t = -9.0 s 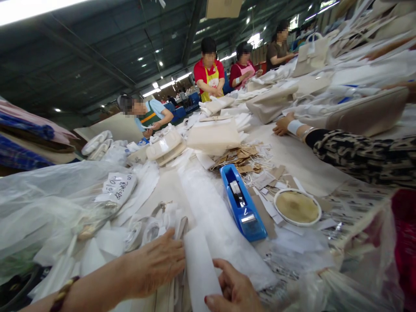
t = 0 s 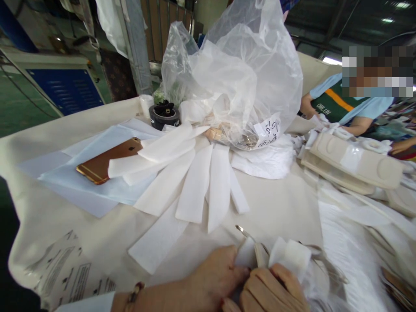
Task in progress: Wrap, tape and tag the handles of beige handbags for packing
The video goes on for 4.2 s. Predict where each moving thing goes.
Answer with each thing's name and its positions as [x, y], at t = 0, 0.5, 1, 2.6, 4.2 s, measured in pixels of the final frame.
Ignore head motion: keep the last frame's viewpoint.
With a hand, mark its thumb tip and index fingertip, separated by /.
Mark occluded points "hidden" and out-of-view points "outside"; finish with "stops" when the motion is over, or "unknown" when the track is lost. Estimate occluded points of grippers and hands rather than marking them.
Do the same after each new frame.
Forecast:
beige handbag with coiled, wrapped straps: [266, 282] outside outside outside outside
white foam strip: [246, 255] [262, 248] hidden hidden hidden
left hand: [248, 276]/[244, 282] [265, 271]/[258, 277] [237, 279]/[251, 273] outside/[213, 306] [355, 179]/[334, 177]

